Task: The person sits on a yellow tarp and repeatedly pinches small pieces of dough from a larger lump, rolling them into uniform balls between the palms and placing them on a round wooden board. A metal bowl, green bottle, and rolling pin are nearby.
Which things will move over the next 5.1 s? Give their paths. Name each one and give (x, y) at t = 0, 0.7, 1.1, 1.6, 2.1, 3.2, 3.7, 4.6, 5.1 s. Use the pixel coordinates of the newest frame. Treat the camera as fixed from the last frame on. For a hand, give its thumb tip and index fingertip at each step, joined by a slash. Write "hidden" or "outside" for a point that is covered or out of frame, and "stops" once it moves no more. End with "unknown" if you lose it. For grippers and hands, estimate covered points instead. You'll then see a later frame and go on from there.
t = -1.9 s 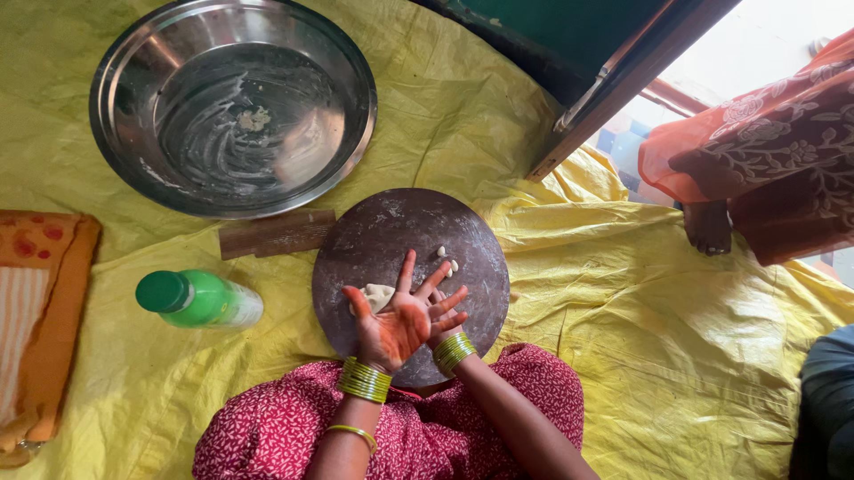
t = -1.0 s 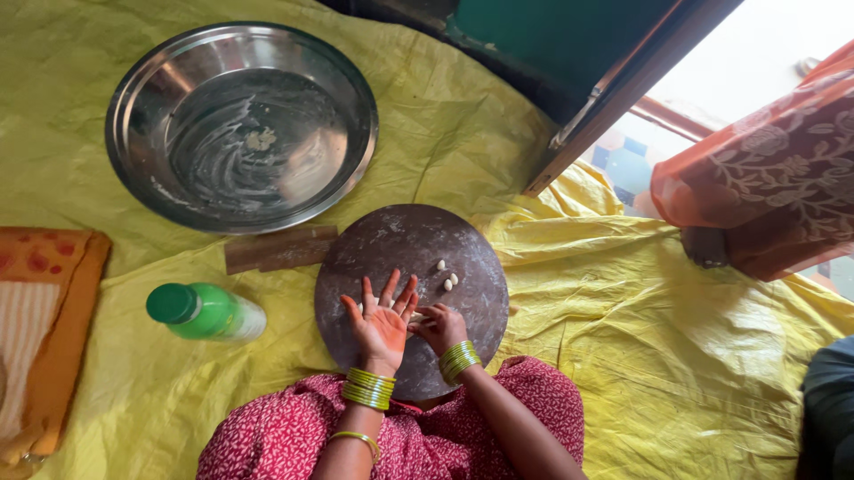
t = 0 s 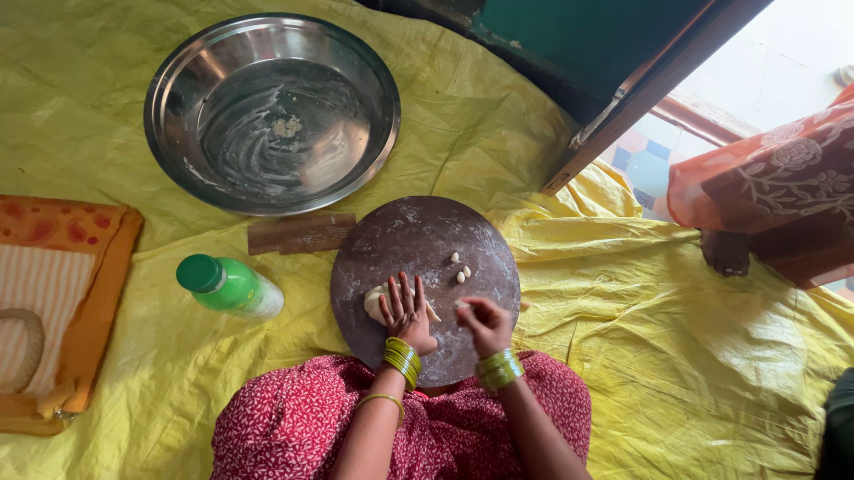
small dough ball: (462, 307) (455, 332) (448, 354) hidden hidden hidden (450, 279) (445, 287) (448, 288)
left hand: (424, 336)/(413, 274) (407, 284)/(431, 274) (437, 292)/(468, 277) (413, 286)/(442, 256) (409, 275)/(448, 263) (354, 279)/(387, 255) (423, 284)/(428, 280) (414, 277)/(432, 285) (437, 287)/(442, 291)
right hand: (460, 309)/(461, 300) (436, 388)/(444, 327) (460, 399)/(460, 330) (437, 370)/(450, 291) (417, 272)/(425, 237) (417, 336)/(409, 314) (456, 288)/(452, 275) (442, 300)/(443, 275) (447, 295)/(445, 289)

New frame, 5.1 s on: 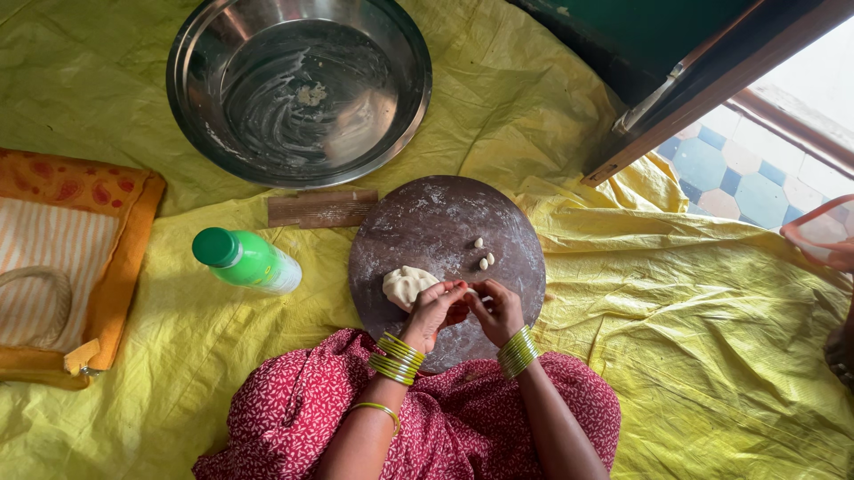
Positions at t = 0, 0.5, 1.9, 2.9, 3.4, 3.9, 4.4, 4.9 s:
left hand: (458, 286)/(463, 290) (461, 284)/(457, 278) (452, 291)/(451, 286) (463, 291)/(481, 285) (421, 277)/(462, 258) (392, 268)/(437, 244) (435, 279)/(459, 252) (436, 277)/(468, 264)
right hand: (468, 295)/(467, 288) (460, 304)/(473, 262) (478, 309)/(478, 306) (495, 272)/(505, 252) (417, 319)/(441, 264) (392, 385)/(414, 304) (446, 307)/(468, 263) (453, 262)/(469, 225)

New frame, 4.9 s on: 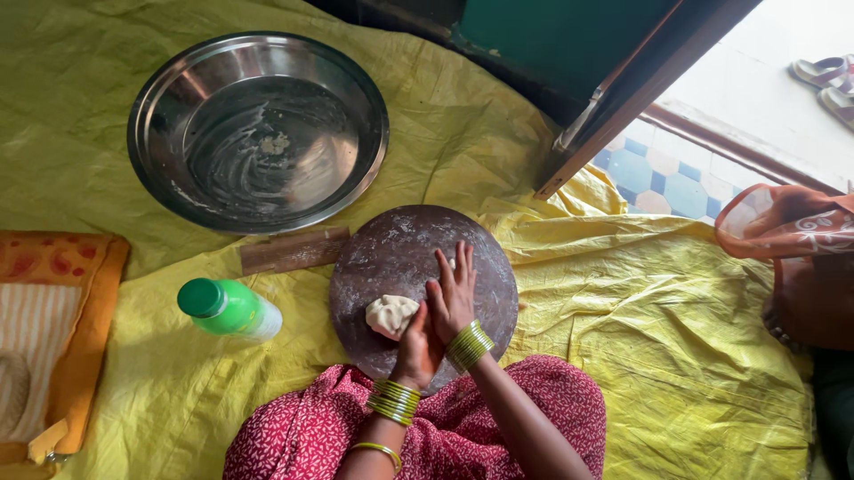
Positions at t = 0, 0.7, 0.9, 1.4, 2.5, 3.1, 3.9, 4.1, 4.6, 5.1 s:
small dough ball: hidden hidden hidden hidden (423, 314) (475, 291) hidden hidden hidden hidden
left hand: (413, 300)/(441, 283) (339, 316)/(356, 294) (343, 316)/(360, 296) (344, 315)/(364, 295) (380, 309)/(392, 302) (396, 301)/(404, 300) (397, 307)/(436, 284) (386, 299)/(432, 283) (380, 297)/(426, 270) (342, 304)/(377, 266)
right hand: (427, 281)/(436, 246) (464, 292)/(470, 281) (452, 302)/(451, 284) (435, 313)/(432, 308) (421, 319)/(426, 298) (502, 291)/(497, 273) (389, 305)/(411, 272) (402, 307)/(402, 266) (363, 338)/(366, 294) (364, 379)/(374, 320)

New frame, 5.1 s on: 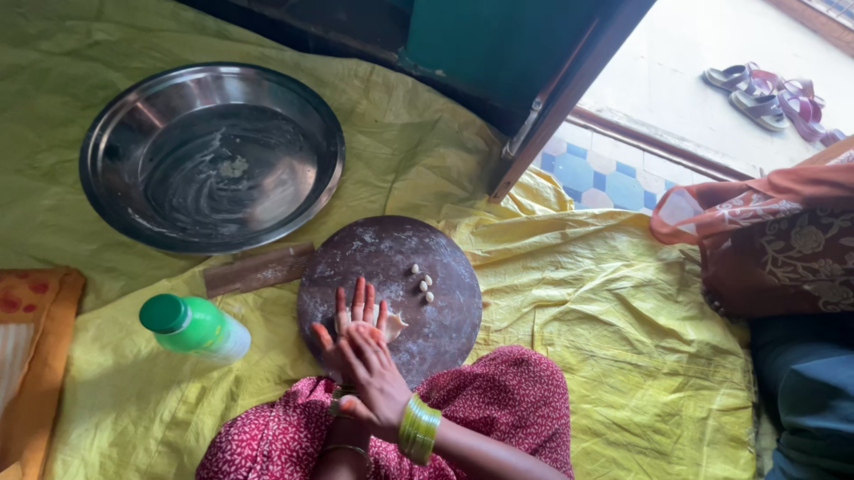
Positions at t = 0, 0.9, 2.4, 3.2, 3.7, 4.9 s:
small dough ball: hidden hidden (404, 318) (407, 326) (374, 306) hidden
left hand: (314, 324)/(347, 283) (345, 344)/(375, 291) (410, 319)/(406, 311) (415, 326)/(412, 320) (361, 312)/(367, 302) (385, 311)/(409, 299)
right hand: (340, 392)/(347, 335) (338, 335)/(348, 288) (416, 327)/(412, 314) (420, 327)/(421, 322) (411, 336)/(412, 299) (411, 343)/(406, 303)

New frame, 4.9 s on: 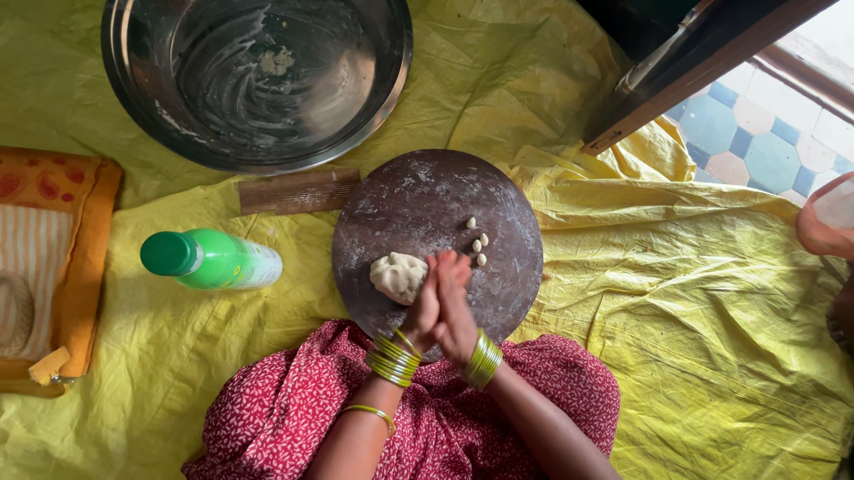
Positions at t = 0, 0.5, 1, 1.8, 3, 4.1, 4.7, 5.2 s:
small dough ball: hidden hidden (461, 271) (445, 270) (473, 247) hidden hidden (500, 256)
left hand: (422, 262)/(453, 247) (356, 256)/(390, 232) (423, 258)/(428, 249) (439, 261)/(443, 269) (399, 249)/(400, 238) (402, 247)/(437, 242) (369, 251)/(400, 228) (349, 261)/(373, 235)
right hand: (444, 308)/(449, 255) (418, 319)/(402, 287) (459, 278)/(466, 256) (455, 277)/(460, 251) (471, 270)/(467, 253) (419, 331)/(423, 271) (413, 311)/(406, 277) (485, 251)/(492, 242)

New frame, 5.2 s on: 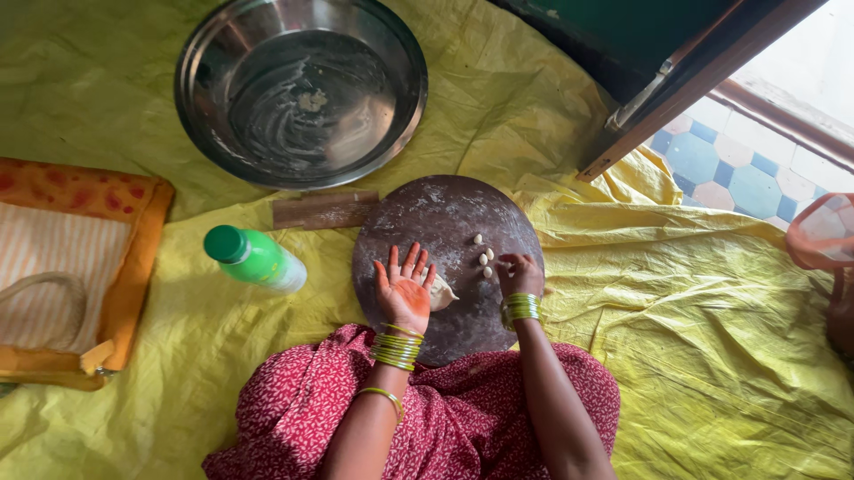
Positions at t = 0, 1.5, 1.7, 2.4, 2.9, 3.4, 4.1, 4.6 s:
small dough piece: hidden hidden hidden (487, 277) (492, 273) hidden hidden (454, 271)
left hand: (373, 262)/(394, 242) (434, 296)/(426, 258) (438, 298)/(427, 258) (434, 298)/(429, 255) (465, 305)/(453, 271) (432, 264)/(442, 263) (409, 250)/(444, 251) (427, 265)/(455, 249)
right hand: (495, 263)/(502, 255) (487, 310)/(476, 271) (459, 291)/(457, 270) (486, 278)/(487, 272) (505, 283)/(503, 265) (455, 293)/(447, 290) (429, 307)/(429, 273) (440, 271)/(466, 232)

